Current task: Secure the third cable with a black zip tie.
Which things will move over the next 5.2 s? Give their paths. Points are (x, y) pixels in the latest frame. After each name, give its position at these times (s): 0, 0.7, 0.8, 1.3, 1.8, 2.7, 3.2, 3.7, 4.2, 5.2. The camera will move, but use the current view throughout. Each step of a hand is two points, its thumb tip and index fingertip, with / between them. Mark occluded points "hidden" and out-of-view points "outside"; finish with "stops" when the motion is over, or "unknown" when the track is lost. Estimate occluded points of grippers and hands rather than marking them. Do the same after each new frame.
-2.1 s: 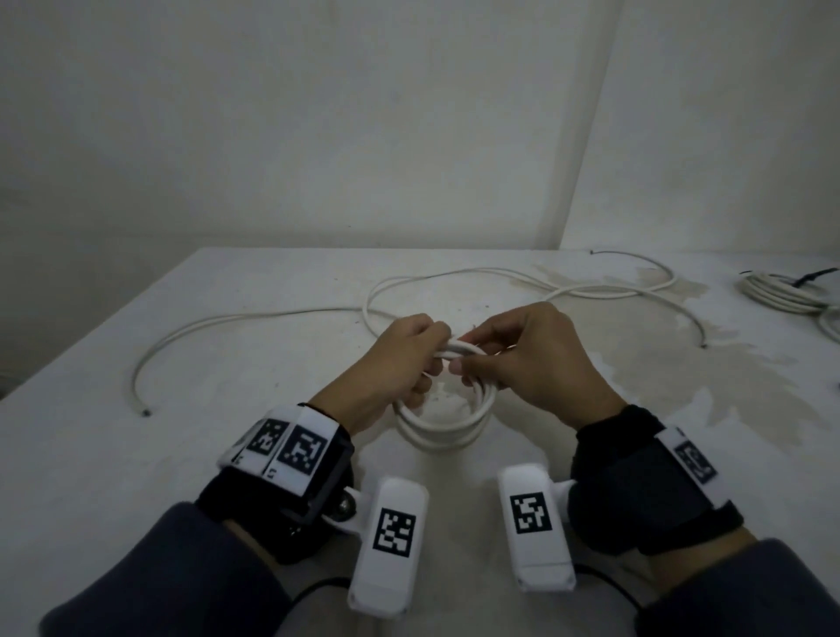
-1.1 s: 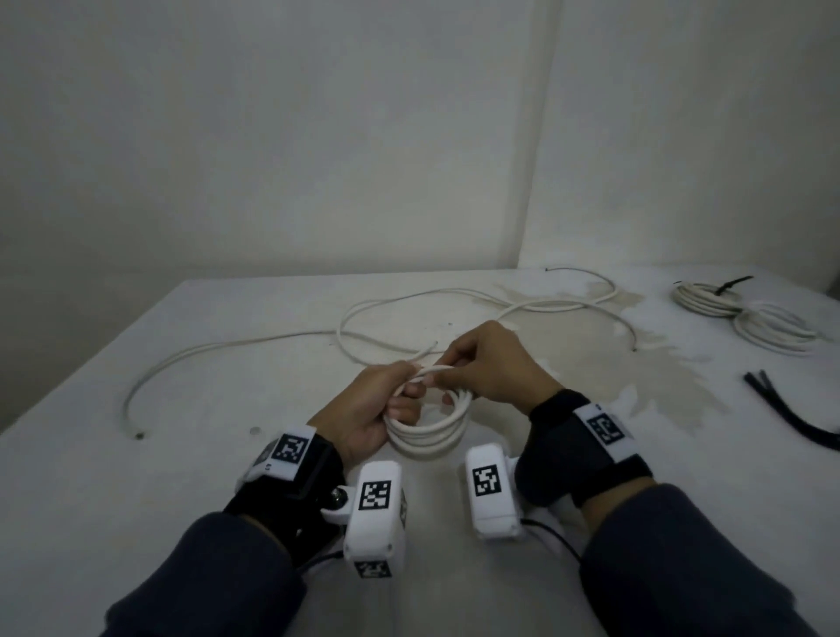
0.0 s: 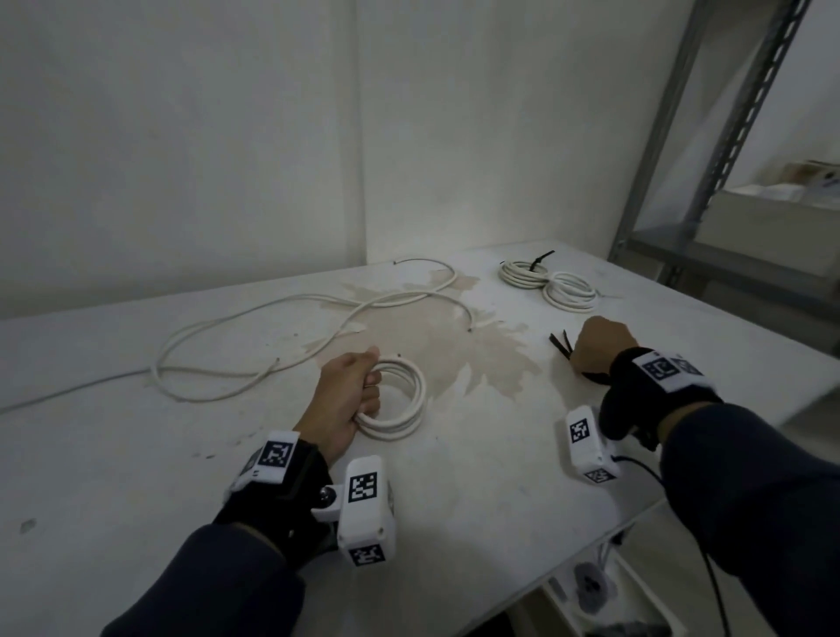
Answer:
coiled white cable: (392, 398) (370, 396) (350, 399) (305, 416) (312, 417) (301, 407) stops
black zip tie: hidden (484, 308) (426, 309) (282, 334) (299, 362) stops
left hand: (374, 349)/(364, 366) (352, 350)/(347, 361) (333, 351)/(328, 363) (286, 363)/(283, 374) (294, 356)/(297, 370) (284, 351)/(299, 356) (284, 352)/(305, 353) (285, 351)/(306, 354) (285, 353)/(303, 358) (285, 353)/(300, 360)
right hand: (576, 356)/(590, 359) (482, 311)/(482, 310) (422, 305)/(426, 304) (277, 364)/(288, 359) (297, 388)/(302, 369) (297, 346)/(290, 327) (291, 362)/(278, 335) (293, 358)/(279, 336) stops

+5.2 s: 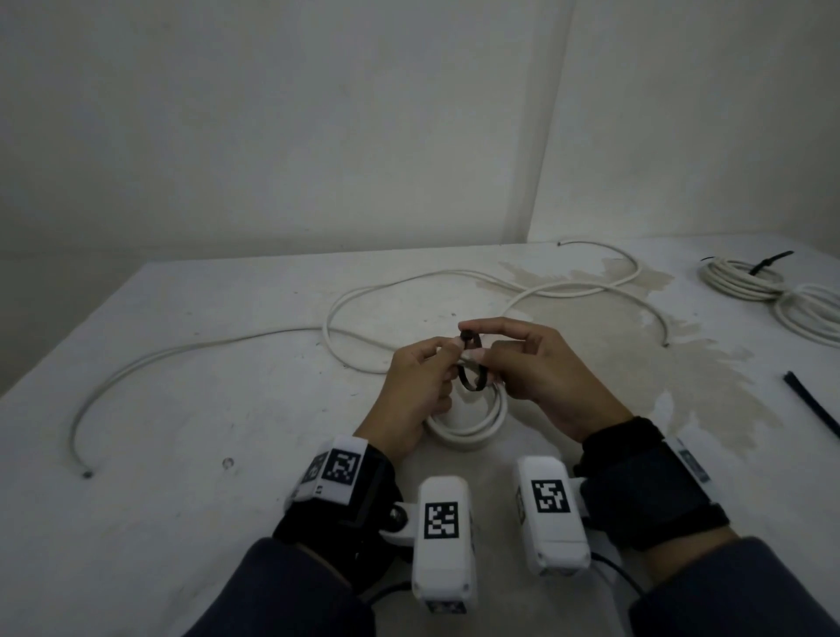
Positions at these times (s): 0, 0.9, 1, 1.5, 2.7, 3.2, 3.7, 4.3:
right hand: (473, 352)/(458, 329) (480, 343)/(469, 332) (476, 339)/(465, 331) (482, 333)/(468, 322) (468, 365)/(467, 328) (470, 360)/(483, 344) (465, 372)/(469, 321) (472, 367)/(476, 339)

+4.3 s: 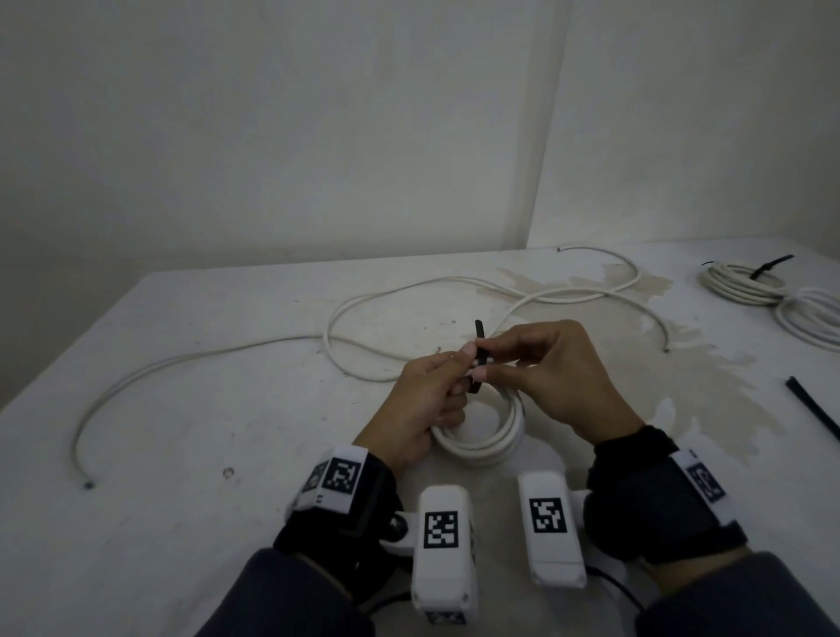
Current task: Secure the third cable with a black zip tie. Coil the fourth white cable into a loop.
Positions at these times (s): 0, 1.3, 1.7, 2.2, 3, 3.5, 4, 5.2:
coiled white cable: (479, 422) (494, 432) (495, 423) (491, 425) (494, 425) (491, 429) (485, 436) (727, 310)
black zip tie: (479, 356) (502, 350) (498, 332) (505, 340) (507, 332) (511, 340) (503, 357) (782, 284)
long white cable: (349, 340) (349, 340) (349, 340) (349, 340) (349, 340) (349, 340) (349, 340) (480, 321)
left hand: (469, 344)/(478, 364) (483, 359)/(486, 377) (480, 347)/(480, 369) (488, 355)/(479, 375) (499, 359)/(472, 374) (497, 353)/(466, 378) (486, 365)/(465, 394) (499, 316)/(499, 321)
right hand: (471, 375)/(474, 347) (491, 345)/(508, 351) (480, 355)/(485, 350) (501, 336)/(500, 350) (499, 332)/(505, 348) (503, 337)/(507, 351) (504, 359)/(498, 367) (752, 310)/(753, 308)

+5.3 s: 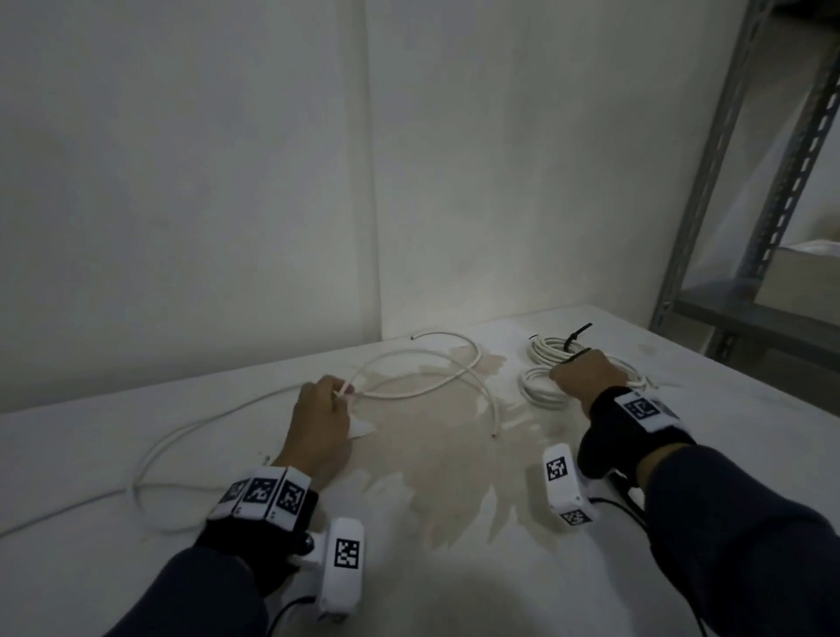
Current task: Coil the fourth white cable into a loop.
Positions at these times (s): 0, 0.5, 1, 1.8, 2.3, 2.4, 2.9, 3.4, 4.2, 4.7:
long white cable: (339, 394) (344, 495) (278, 514) (240, 568) (145, 576) (136, 600) (221, 531) (176, 531) (176, 480) (190, 482)
left hand: (337, 396)/(347, 393) (332, 500)/(334, 495) (144, 537)/(82, 520) (215, 507)/(196, 525) outside outside/(15, 489) (85, 328)/(136, 319) (264, 513)/(291, 594) (204, 505)/(224, 500) (258, 546)/(279, 548)
right hand: (558, 376)/(564, 372) (459, 342)/(440, 348) (453, 368)/(433, 388) (354, 426)/(332, 449) (417, 432)/(394, 445) (399, 435)/(377, 449) (425, 433)/(407, 426) (419, 401)/(404, 409) (292, 501)/(306, 492) (256, 521)/(279, 514)

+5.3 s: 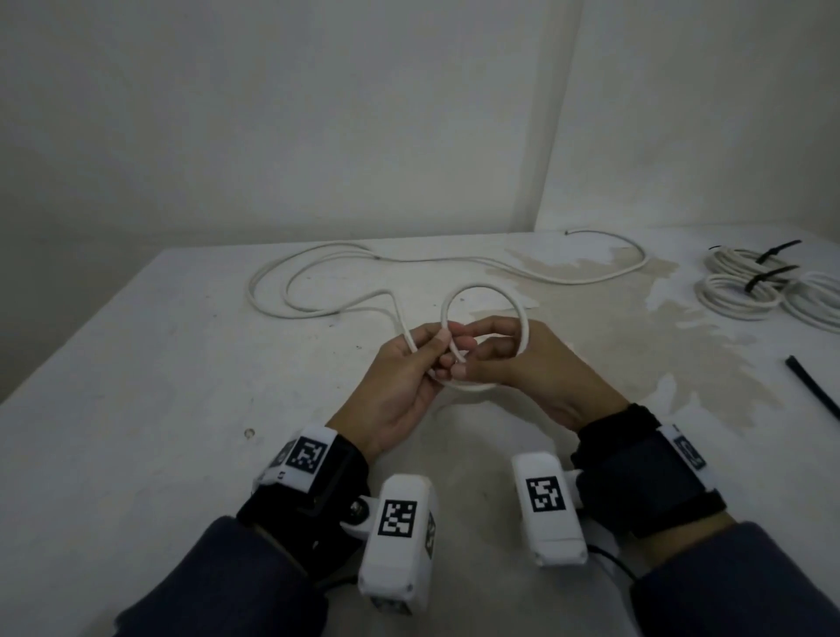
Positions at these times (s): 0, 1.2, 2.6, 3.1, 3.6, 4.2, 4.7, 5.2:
long white cable: (374, 294) (369, 325) (444, 337) (457, 341) (456, 347) (449, 343) (472, 323) (474, 334)
left hand: (446, 332)/(465, 332) (418, 318)/(424, 315) (459, 300)/(453, 314) (456, 298)/(471, 324) (444, 302)/(460, 332) (433, 290)/(444, 336) (439, 343)/(443, 363) (439, 319)/(449, 297)
right hand: (456, 379)/(454, 343) (528, 286)/(517, 316) (482, 336)/(481, 333) (479, 325)/(481, 311) (478, 333)/(471, 310) (466, 320)/(471, 340) (524, 281)/(530, 300) (501, 302)/(501, 319)

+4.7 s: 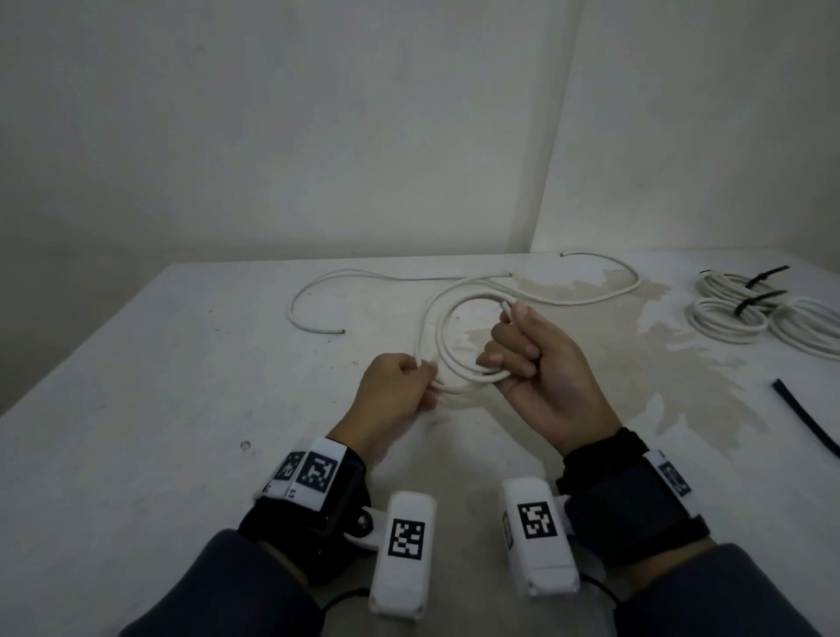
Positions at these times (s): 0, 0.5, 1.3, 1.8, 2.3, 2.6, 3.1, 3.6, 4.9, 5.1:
long white cable: (463, 341) (465, 352) (458, 370) (457, 391) (439, 385) (445, 382) (429, 365) (459, 349) (443, 342) (438, 350)
left hand: (432, 360)/(435, 380) (431, 336)/(442, 316) (426, 341)/(464, 343) (452, 346)/(462, 363) (428, 335)/(432, 362) (434, 332)/(438, 360) (421, 323)/(429, 337) (412, 323)/(438, 337) (387, 319)/(405, 328) (387, 317)/(408, 311)
right hand: (513, 302)/(517, 321) (492, 321)/(491, 338) (468, 342)/(468, 324) (461, 349)/(476, 353) (447, 360)/(436, 334) (445, 367)/(447, 332) (431, 321)/(415, 336) (472, 313)/(454, 303) (479, 321)/(467, 303) (462, 319)/(443, 309)

